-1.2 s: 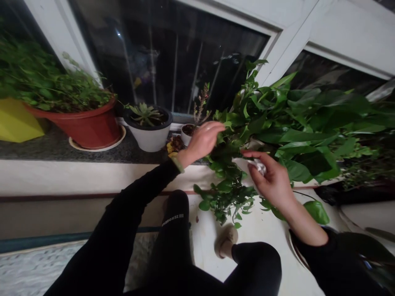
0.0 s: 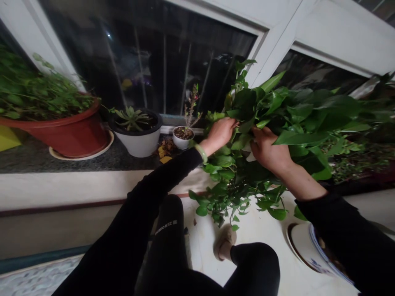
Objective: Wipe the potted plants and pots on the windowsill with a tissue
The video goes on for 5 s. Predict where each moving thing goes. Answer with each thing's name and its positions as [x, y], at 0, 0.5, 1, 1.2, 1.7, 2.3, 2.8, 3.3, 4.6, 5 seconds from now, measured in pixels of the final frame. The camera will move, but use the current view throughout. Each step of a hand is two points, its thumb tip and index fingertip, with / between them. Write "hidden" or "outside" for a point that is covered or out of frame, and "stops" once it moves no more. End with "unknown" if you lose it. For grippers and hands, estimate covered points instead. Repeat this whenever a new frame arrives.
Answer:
white tissue: [252, 144] [248, 146] [248, 147] [247, 148] [245, 150] [245, 152] [248, 153] [247, 153] [256, 187] [251, 201]
small dry brown leaf: hidden hidden hidden hidden hidden [232, 131] [218, 129] hidden hidden hidden
left hand: [234, 124]/[237, 128] [239, 123]/[241, 121] [241, 126]/[244, 124] [241, 127]/[243, 126] [237, 125]/[237, 127] [236, 135]/[236, 136] [226, 129]/[227, 130] [171, 148]/[173, 149] [249, 172]/[248, 155] [249, 174]/[247, 157]
right hand: [252, 140]/[249, 126] [249, 141]/[249, 125] [249, 145]/[249, 124] [249, 146]/[249, 125] [248, 149]/[249, 129] [246, 150]/[248, 131] [247, 149]/[249, 136] [247, 149]/[247, 136] [252, 181]/[253, 176] [254, 194]/[251, 187]

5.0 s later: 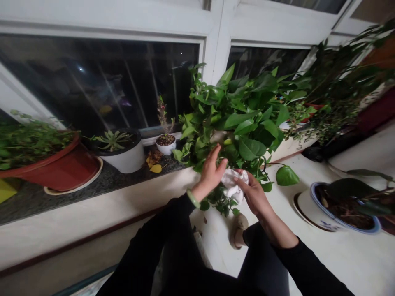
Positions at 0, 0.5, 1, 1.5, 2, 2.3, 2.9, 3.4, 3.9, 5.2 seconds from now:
white tissue: [235, 183] [217, 169] [211, 183] [208, 188] [219, 182] [249, 174] [267, 162] [247, 162] [256, 165] [232, 198]
left hand: [227, 161]/[223, 146] [217, 173]/[209, 162] [206, 173]/[199, 163] [197, 173]/[191, 158] [214, 184]/[214, 179] [225, 171]/[225, 165] [260, 156]/[258, 155] [238, 151]/[256, 154] [239, 147]/[257, 155] [218, 154]/[242, 157]
right hand: [234, 176]/[234, 171] [234, 175]/[228, 171] [218, 186]/[218, 181] [212, 190]/[212, 187] [216, 188]/[218, 178] [248, 172]/[249, 169] [260, 167]/[263, 158] [248, 173]/[243, 156] [254, 173]/[246, 160] [237, 204]/[227, 196]

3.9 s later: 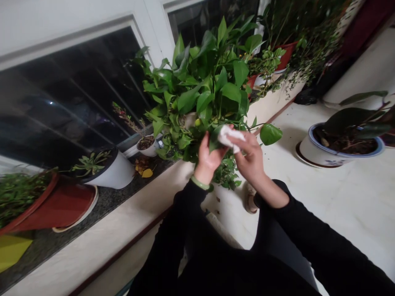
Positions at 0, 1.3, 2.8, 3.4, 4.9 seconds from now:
white tissue: [230, 137] [217, 177] [200, 121] [181, 119] [201, 118]
left hand: [208, 126]/[230, 126] [195, 140]/[218, 135] [174, 110]/[183, 109] [165, 112]/[183, 109] [189, 114]/[197, 110]
right hand: [231, 146]/[220, 136] [224, 181]/[211, 178] [208, 127]/[191, 120] [191, 127]/[176, 116] [218, 123]/[195, 119]

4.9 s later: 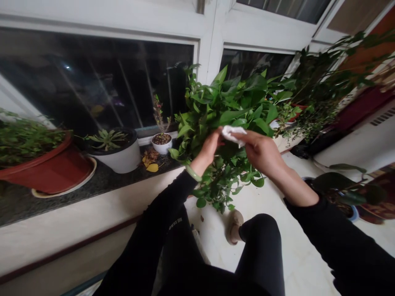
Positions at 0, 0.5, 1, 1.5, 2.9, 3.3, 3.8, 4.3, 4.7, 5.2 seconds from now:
white tissue: [233, 135] [232, 127] [227, 139] [228, 132] [219, 177] [217, 158] [195, 166] [201, 161] [209, 155] [202, 151]
left hand: [219, 128]/[227, 127] [219, 123]/[232, 127] [212, 126]/[229, 126] [211, 125]/[229, 127] [186, 151]/[195, 148] [191, 147]/[202, 145] [183, 153]/[202, 150] [182, 152]/[202, 149] [182, 151]/[202, 148] [180, 146]/[189, 144]
right hand: [246, 144]/[227, 134] [242, 132]/[228, 124] [234, 150]/[221, 143] [236, 141]/[225, 135] [227, 187]/[216, 177] [223, 168]/[211, 157] [201, 177]/[189, 167] [207, 171]/[196, 161] [215, 168]/[204, 155] [211, 161]/[198, 149]

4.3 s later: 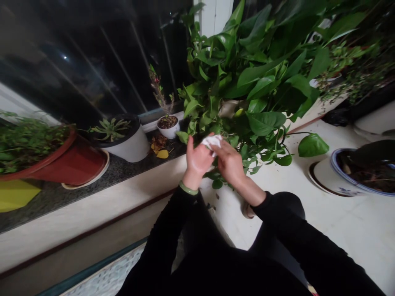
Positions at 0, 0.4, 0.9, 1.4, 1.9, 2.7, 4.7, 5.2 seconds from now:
white tissue: [212, 142] [222, 134] [214, 131] [215, 110] [194, 142] [209, 140] [183, 132] [220, 177]
left hand: [190, 134]/[213, 128] [190, 133]/[213, 127] [187, 127]/[197, 123] [195, 115]/[207, 110] [186, 122]/[206, 115] [182, 129]/[199, 123] [176, 119]/[190, 107] [180, 150]/[194, 145]
right hand: [220, 153]/[207, 143] [230, 149]/[216, 135] [226, 141]/[208, 129] [223, 122]/[209, 110] [207, 150]/[190, 141] [222, 148]/[203, 138] [194, 143]/[176, 132] [228, 181]/[216, 175]

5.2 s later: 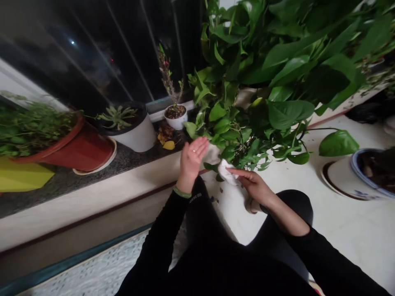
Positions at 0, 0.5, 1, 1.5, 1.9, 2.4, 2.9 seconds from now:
white tissue: [227, 172] [250, 140] [226, 141] [229, 142] [238, 153] [263, 153] [257, 141]
left hand: [187, 141]/[202, 137] [216, 134]/[223, 133] [217, 136]/[234, 131] [210, 136]/[232, 132] [204, 141]/[221, 139] [253, 132]/[245, 128] [237, 140]/[240, 136]
right hand: [235, 176]/[224, 170] [255, 146]/[247, 135] [227, 153]/[218, 141] [234, 153]/[224, 140] [245, 161]/[236, 152] [265, 160]/[262, 152] [260, 152]/[252, 140]

